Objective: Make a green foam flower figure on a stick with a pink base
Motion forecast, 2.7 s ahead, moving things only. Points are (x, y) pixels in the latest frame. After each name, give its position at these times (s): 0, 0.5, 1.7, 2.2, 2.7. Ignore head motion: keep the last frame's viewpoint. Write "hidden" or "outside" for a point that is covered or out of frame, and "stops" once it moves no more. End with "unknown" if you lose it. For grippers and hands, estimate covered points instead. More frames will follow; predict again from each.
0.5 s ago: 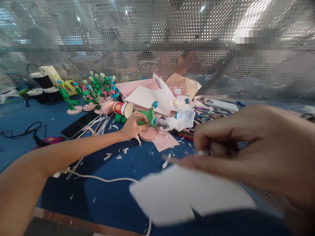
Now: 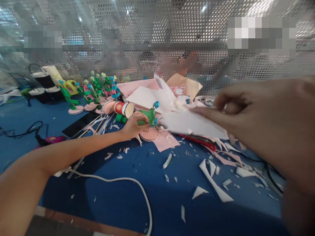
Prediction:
white foam sheet scrap: (199, 155) (202, 132) (193, 163) (186, 153) (201, 128)

